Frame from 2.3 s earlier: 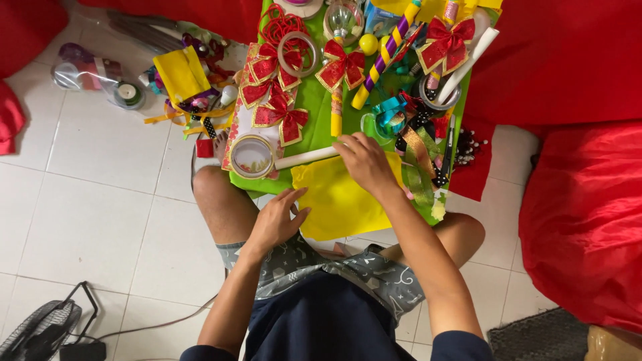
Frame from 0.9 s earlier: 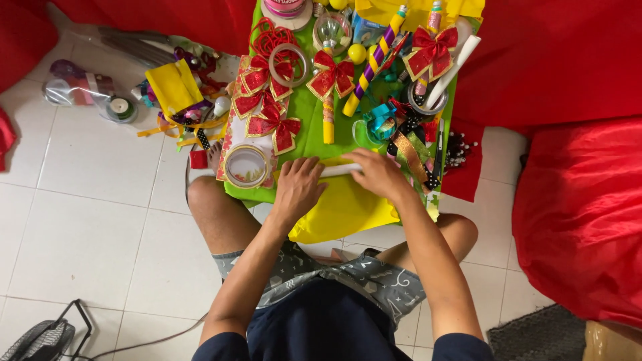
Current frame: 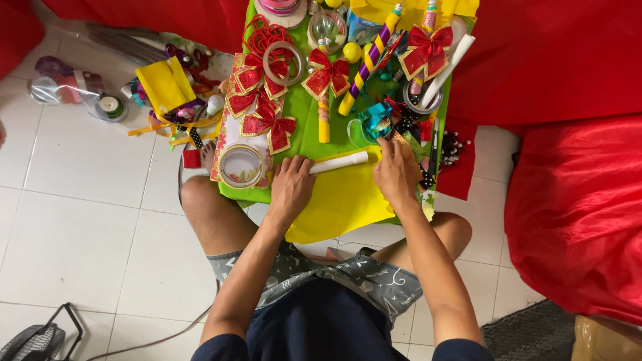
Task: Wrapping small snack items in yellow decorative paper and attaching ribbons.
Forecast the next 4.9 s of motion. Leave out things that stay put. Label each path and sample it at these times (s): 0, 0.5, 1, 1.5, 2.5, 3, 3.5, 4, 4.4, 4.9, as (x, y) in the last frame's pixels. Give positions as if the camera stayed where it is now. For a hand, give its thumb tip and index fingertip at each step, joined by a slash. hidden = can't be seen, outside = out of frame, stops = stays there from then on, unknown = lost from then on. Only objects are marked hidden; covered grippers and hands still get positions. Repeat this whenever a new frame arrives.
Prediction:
left hand: (314, 175)/(310, 166) (313, 175)/(312, 163) (306, 180)/(311, 170) (309, 180)/(309, 179) (308, 188)/(309, 172) (308, 189)/(310, 175) (308, 192)/(311, 179) (308, 197)/(316, 182) (310, 207)/(315, 191) (315, 200)/(325, 186)
right hand: (384, 164)/(380, 141) (351, 165)/(341, 152) (349, 168)/(343, 160) (353, 171)/(353, 167) (354, 176)/(347, 168) (355, 178)/(346, 169) (353, 182)/(344, 169) (359, 189)/(347, 173) (359, 190)/(340, 174) (351, 180)/(339, 180)

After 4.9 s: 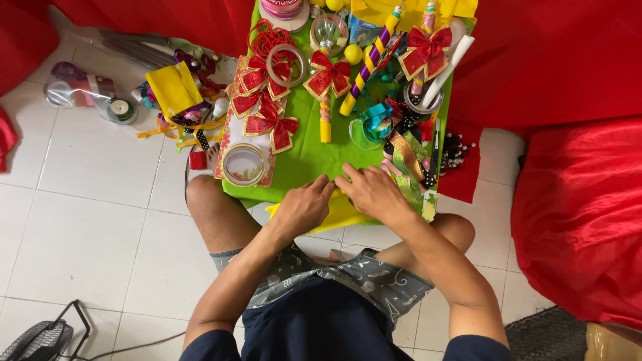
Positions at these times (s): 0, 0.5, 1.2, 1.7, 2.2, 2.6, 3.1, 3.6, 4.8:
yellow wrapping sheet: (338, 213) (337, 207) (338, 215) (349, 197) (352, 210) (343, 199) (343, 192) (345, 190) (377, 226)
white paper tube: hidden hidden hidden hidden hidden hidden hidden (299, 186) (306, 173)
left hand: (319, 200)/(329, 187) (320, 193)/(327, 190) (328, 198)/(330, 191) (327, 199)/(323, 193) (320, 212)/(327, 207) (316, 197)/(323, 198) (319, 190)/(324, 190) (313, 173)/(313, 166) (329, 198)/(345, 161)
right hand: (354, 181)/(342, 180) (350, 179)/(347, 182) (353, 178)/(349, 182) (357, 205)/(375, 183) (378, 206)/(418, 182) (360, 207)/(363, 195) (362, 197)/(367, 189) (375, 174)/(378, 167) (386, 184)/(379, 192)

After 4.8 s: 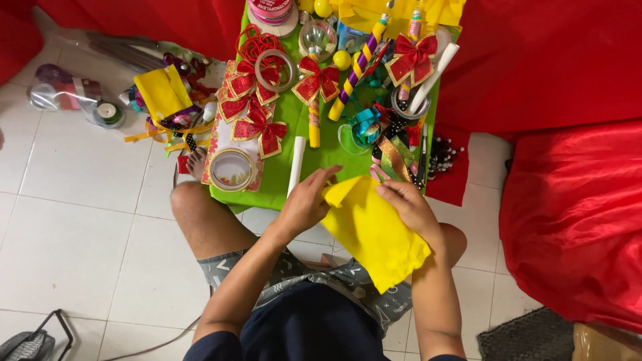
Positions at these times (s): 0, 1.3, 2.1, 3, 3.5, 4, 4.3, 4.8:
yellow wrapping sheet: (373, 231) (356, 210) (330, 182) (330, 188) (339, 229) (336, 253) (337, 247) (336, 240)
left hand: (325, 203)/(341, 167) (289, 179)/(288, 191) (328, 198)/(313, 192) (325, 198)/(328, 196) (324, 235)/(325, 234) (323, 253)/(321, 255) (322, 251)/(317, 252) (319, 247)/(317, 248)
right hand: (381, 189)/(374, 197) (411, 209)/(412, 210) (364, 225)/(367, 219) (335, 265)/(336, 235) (375, 235)/(365, 227) (358, 250)/(361, 244) (367, 238)/(378, 235) (369, 224)/(375, 222)

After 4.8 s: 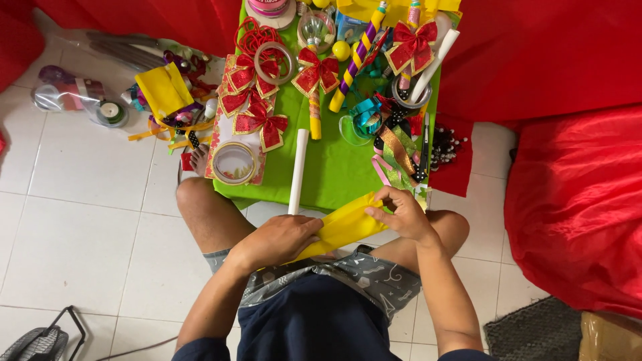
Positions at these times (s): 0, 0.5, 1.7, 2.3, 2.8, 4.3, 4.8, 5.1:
yellow wrapping sheet: (334, 229) (339, 223) (349, 196) (356, 198) (356, 200) (364, 212) (355, 224) (325, 213)
left hand: (317, 236)/(314, 237) (318, 236)/(321, 226) (283, 202)/(287, 199) (282, 206)/(283, 201) (275, 207)/(268, 202) (363, 215)/(358, 204) (358, 224)/(356, 223) (327, 213)/(327, 212)
right hand: (367, 212)/(373, 210) (371, 204)/(380, 202) (413, 173)/(424, 170) (430, 171)/(436, 172) (435, 177)/(441, 176) (380, 183)/(373, 178) (393, 166)/(391, 160) (423, 150)/(432, 147)

